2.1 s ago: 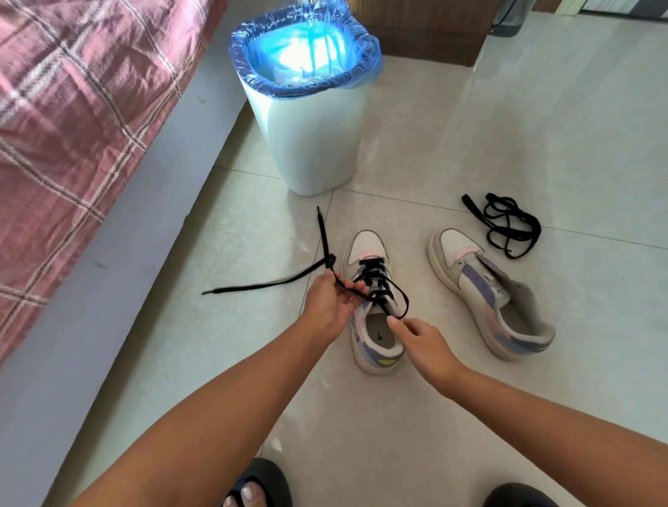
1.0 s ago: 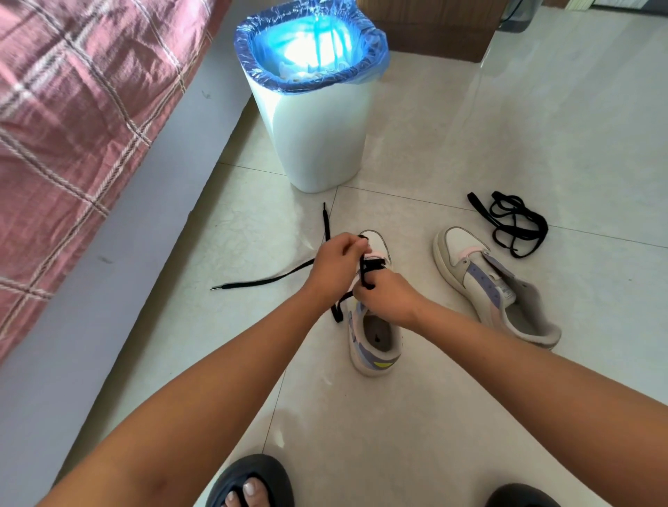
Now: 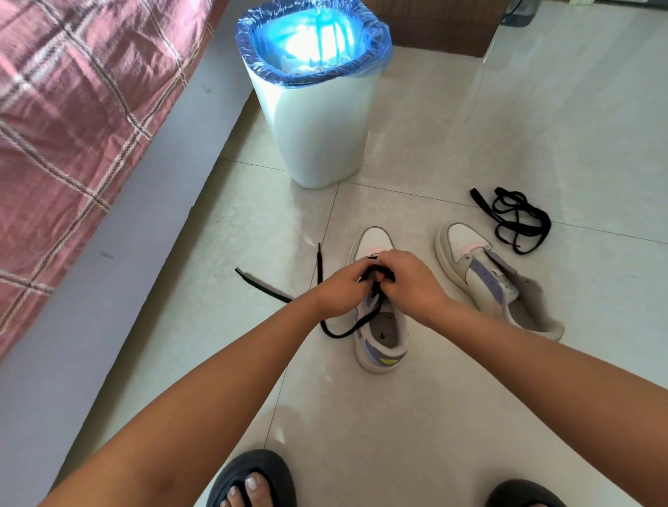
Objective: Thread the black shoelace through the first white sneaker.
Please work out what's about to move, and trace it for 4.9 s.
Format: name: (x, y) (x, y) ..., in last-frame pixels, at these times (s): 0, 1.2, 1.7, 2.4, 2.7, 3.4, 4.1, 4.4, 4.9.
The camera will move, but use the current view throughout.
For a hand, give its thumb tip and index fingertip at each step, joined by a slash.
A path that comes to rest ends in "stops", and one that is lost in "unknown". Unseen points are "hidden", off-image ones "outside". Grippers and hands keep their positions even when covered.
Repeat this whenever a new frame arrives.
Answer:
black shoelace: (365, 291) (367, 276) (366, 267) (369, 270) (370, 269) (373, 267) (379, 284) (381, 273) (381, 271)
left hand: (370, 280)/(388, 267) (327, 252)/(323, 254) (304, 252)/(309, 255) (277, 257)/(294, 248) (301, 230)/(299, 233) (358, 250)/(353, 261) (373, 259)/(389, 256) (373, 264)/(385, 257) (369, 246)/(370, 261)
right hand: (385, 278)/(376, 274) (395, 294)/(402, 306) (395, 287)/(401, 303) (405, 287)/(407, 302) (408, 258)/(400, 269) (376, 239)/(365, 264) (394, 265)/(383, 258) (392, 264)/(392, 257) (398, 270)/(404, 273)

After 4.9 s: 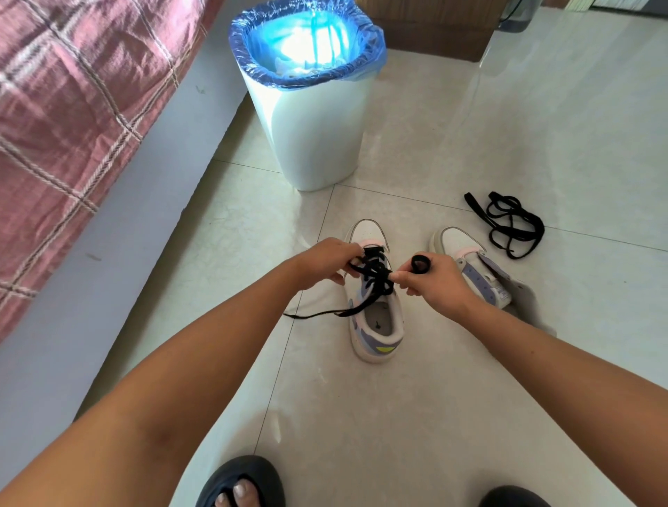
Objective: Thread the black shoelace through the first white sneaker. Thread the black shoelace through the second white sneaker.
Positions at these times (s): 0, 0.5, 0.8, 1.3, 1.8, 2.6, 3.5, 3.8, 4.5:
white sneaker with purple panels: (374, 293) (374, 293) (374, 293) (374, 293) (368, 272) (438, 255) stops
black shoelace: (374, 275) (374, 277) (375, 282) (376, 283) (354, 265) (387, 232) stops
white sneaker with purple panels: (487, 284) (487, 284) (487, 284) (487, 284) (487, 284) (505, 291) (472, 316) stops
black shoelace: (509, 223) (509, 223) (509, 223) (509, 223) (509, 223) (529, 244) (570, 250) (608, 267) (599, 247)
left hand: (362, 250)/(363, 265) (325, 254)/(320, 266) (304, 250)/(298, 260) (354, 295)/(346, 264) (340, 300)/(348, 256) (504, 307)/(456, 273) (584, 206)/(594, 202) (551, 189)/(547, 199) (593, 166)/(571, 193)
right hand: (390, 274)/(397, 278) (413, 287)/(417, 295) (419, 295)/(421, 306) (400, 297)/(393, 280) (441, 234)/(435, 228) (531, 273)/(532, 271) (582, 202)/(572, 221) (596, 214)/(594, 213) (618, 187)/(605, 197)

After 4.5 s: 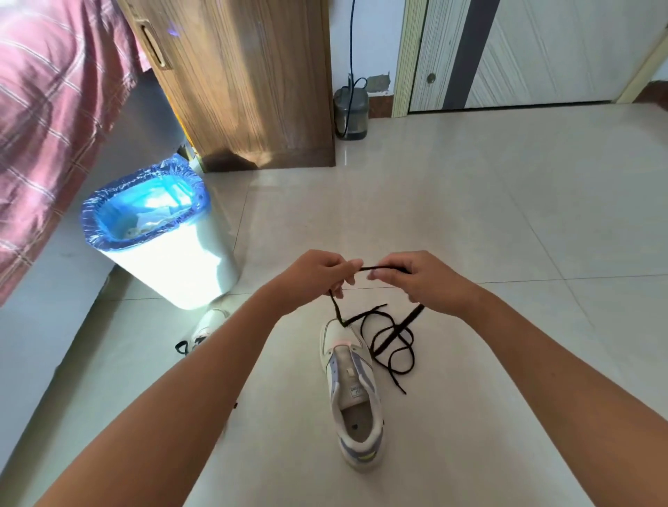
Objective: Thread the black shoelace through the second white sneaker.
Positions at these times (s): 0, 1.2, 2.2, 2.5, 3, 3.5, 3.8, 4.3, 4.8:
black shoelace: (388, 317) (427, 239) (349, 290) (360, 300) (320, 280) (294, 251) (295, 211) (316, 264) (318, 274)
left hand: (356, 261)/(348, 284) (267, 306)/(264, 323) (232, 298)/(228, 314) (294, 286)/(295, 280) (273, 254)/(271, 267) (232, 207)/(242, 217) (243, 162)/(247, 163) (303, 373)/(305, 384) (309, 385)/(320, 390)
right hand: (374, 273)/(370, 282) (478, 199)/(462, 210) (454, 288)/(447, 295) (385, 292)/(385, 306) (394, 289)/(394, 298) (474, 380)/(470, 393) (463, 322)/(454, 324) (373, 356)/(365, 367) (376, 374)/(367, 384)

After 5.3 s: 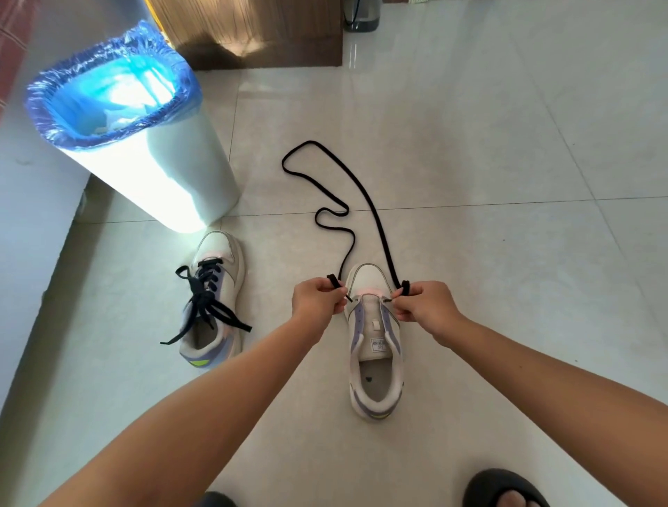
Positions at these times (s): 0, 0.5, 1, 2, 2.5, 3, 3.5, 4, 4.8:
white sneaker with purple panels: (374, 341) (374, 341) (374, 341) (374, 345) (376, 343) (375, 341) (373, 336) (366, 321) (373, 341)
left hand: (342, 292)/(343, 289) (346, 292)/(342, 292) (348, 299)/(344, 305) (341, 315)/(351, 308) (341, 321)/(357, 322) (342, 325)/(349, 330) (368, 354)/(340, 324) (355, 343)/(348, 345) (353, 306)/(355, 301)
right hand: (397, 306)/(394, 302) (387, 304)/(386, 303) (380, 302)/(384, 295) (384, 325)/(377, 304) (390, 320)/(382, 316) (367, 323)/(369, 313) (373, 303)/(368, 298) (371, 290)/(372, 308) (358, 297)/(358, 298)

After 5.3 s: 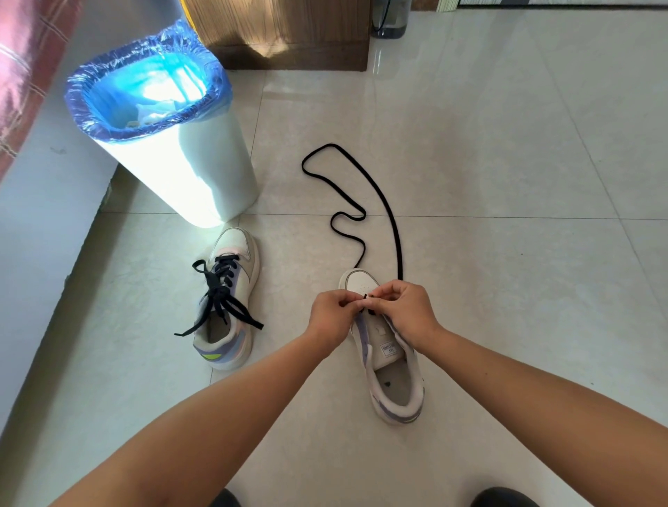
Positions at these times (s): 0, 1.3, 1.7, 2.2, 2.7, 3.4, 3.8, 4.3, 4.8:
white sneaker with purple panels: (383, 347) (377, 360) (380, 364) (381, 357) (381, 357) (381, 357) (380, 366) stops
black shoelace: (353, 199) (370, 235) (384, 276) (375, 313) (370, 300) (378, 300) (391, 305) hidden hidden
left hand: (363, 302)/(366, 302) (376, 324)/(374, 292) (384, 358)/(406, 347) (436, 437)/(449, 423) (326, 257)/(321, 270) (380, 349)/(392, 296) (384, 327)/(388, 307) unknown
right hand: (358, 304)/(369, 297) (402, 360)/(406, 371) (430, 359)/(426, 344) (378, 342)/(370, 370) (382, 349)/(378, 365) (384, 346)/(382, 362) (401, 326)/(409, 364) unknown

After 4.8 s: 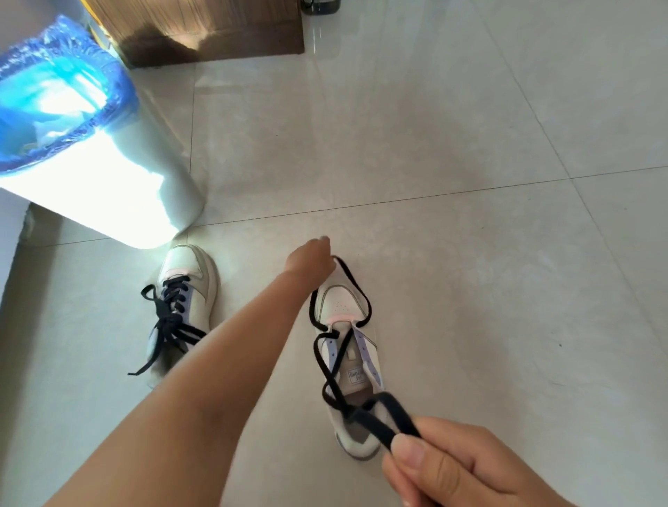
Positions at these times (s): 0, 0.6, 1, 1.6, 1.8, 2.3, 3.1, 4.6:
white sneaker with purple panels: (350, 369) (350, 369) (350, 369) (350, 369) (350, 369) (350, 369) (350, 369) (335, 350)
black shoelace: hidden (346, 417) (349, 422) (355, 418) (353, 409) (357, 404) (357, 409) (350, 408)

